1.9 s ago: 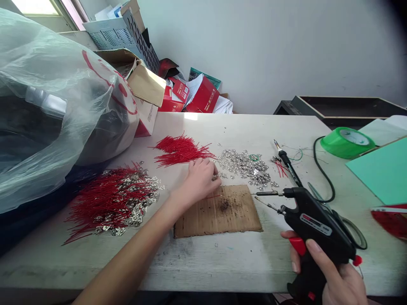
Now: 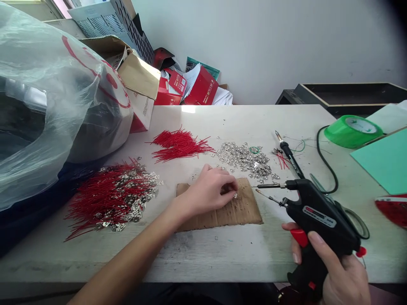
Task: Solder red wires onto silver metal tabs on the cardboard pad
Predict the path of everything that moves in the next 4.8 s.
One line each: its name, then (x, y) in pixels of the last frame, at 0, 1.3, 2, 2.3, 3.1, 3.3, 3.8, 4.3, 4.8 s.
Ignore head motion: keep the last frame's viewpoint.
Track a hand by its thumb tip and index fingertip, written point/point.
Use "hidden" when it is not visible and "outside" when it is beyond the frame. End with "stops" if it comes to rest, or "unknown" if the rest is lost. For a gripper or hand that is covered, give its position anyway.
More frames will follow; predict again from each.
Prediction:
black and red soldering gun: (317, 224) (318, 224) (316, 225) (316, 224) (307, 226) (313, 227) (309, 223) (323, 223) (319, 222)
red wire: hidden (221, 187) (216, 191) (220, 191) (227, 193) (228, 193) (237, 203) (277, 235) (277, 237)
left hand: (233, 191)/(235, 195) (219, 185)/(217, 185) (205, 191)/(205, 192) (206, 194)/(204, 196) (219, 196)/(226, 201) (218, 197)/(225, 201) (228, 206)/(236, 209) (271, 237)/(277, 241) (274, 240)/(276, 245)
right hand: (308, 228)/(291, 223) (308, 228)/(294, 230) (307, 230)/(294, 233) (308, 229)/(289, 226) (302, 235)/(286, 225) (306, 237)/(292, 224) (295, 237)/(288, 223) (283, 234)/(295, 222) (280, 235)/(289, 221)

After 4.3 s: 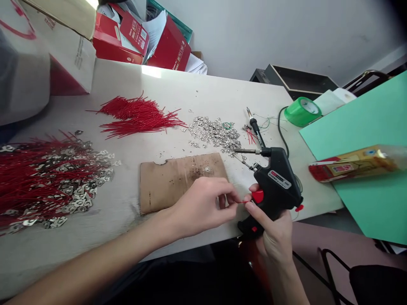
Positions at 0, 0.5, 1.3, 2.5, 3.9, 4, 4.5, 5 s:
black and red soldering gun: (277, 186) (274, 186) (260, 191) (256, 193) stops
red wire: (242, 202) (241, 203) (200, 171) (200, 171) (195, 173) stops
left hand: (237, 205)/(242, 207) (239, 207)/(240, 210) (197, 172)/(195, 175) (196, 171)/(193, 176) (183, 177)/(182, 181) (183, 178)/(181, 181) (180, 178)/(180, 182) (184, 178)/(187, 185)
right hand: (247, 200)/(256, 189) (244, 202)/(251, 189) (254, 199)/(244, 197) (254, 202)/(242, 202) (254, 202)/(242, 199) stops

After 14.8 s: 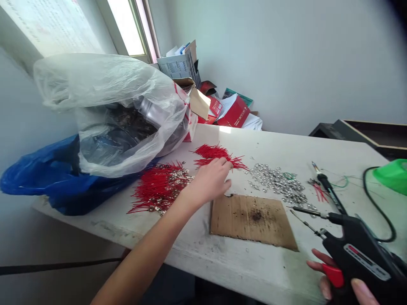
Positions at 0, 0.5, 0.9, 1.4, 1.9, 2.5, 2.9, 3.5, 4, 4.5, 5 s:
red wire: hidden hidden (230, 167) (261, 209) (262, 213) (268, 213) (251, 213) (251, 213) (251, 213) (251, 213) hidden
silver metal tab: hidden hidden hidden hidden hidden hidden hidden (256, 184) (258, 180) (264, 180) (272, 207)
left hand: (227, 179)/(229, 171) (222, 163)/(223, 166) (228, 167)/(231, 169) (255, 209)/(252, 208) (253, 211)/(252, 211) (259, 213)/(260, 215) (253, 183)/(259, 181) (258, 185)/(259, 186) (258, 180)/(259, 181) (264, 180)/(267, 180) (272, 202)/(281, 212)

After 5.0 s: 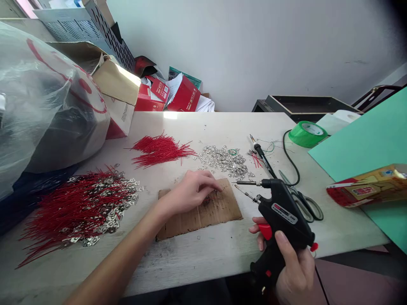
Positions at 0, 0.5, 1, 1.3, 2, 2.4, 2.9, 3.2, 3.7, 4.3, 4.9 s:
black and red soldering gun: (284, 221) (284, 221) (283, 220) (284, 221) (284, 221) (285, 221) (293, 224) stops
silver metal tab: (216, 191) (217, 189) (216, 188) (218, 189) (219, 192) (223, 197) (225, 197) (225, 198) (224, 194) stops
left hand: (215, 186)/(224, 193) (213, 186)/(219, 188) (211, 183)/(218, 190) (214, 185)/(222, 191) (214, 185)/(223, 185) (220, 190)/(230, 188) (227, 201)/(230, 191) (226, 198)/(232, 194) (223, 195)/(232, 186) (226, 195)/(232, 188) (228, 195)/(230, 188)
right hand: (277, 230)/(261, 224) (277, 229)/(262, 224) (277, 229)/(262, 224) (277, 229)/(261, 223) (278, 230)/(262, 223) (277, 229)/(262, 225) (285, 231)/(270, 224) (286, 232)/(275, 221) (285, 232)/(273, 223) (285, 232)/(272, 224) (285, 233)/(272, 229)

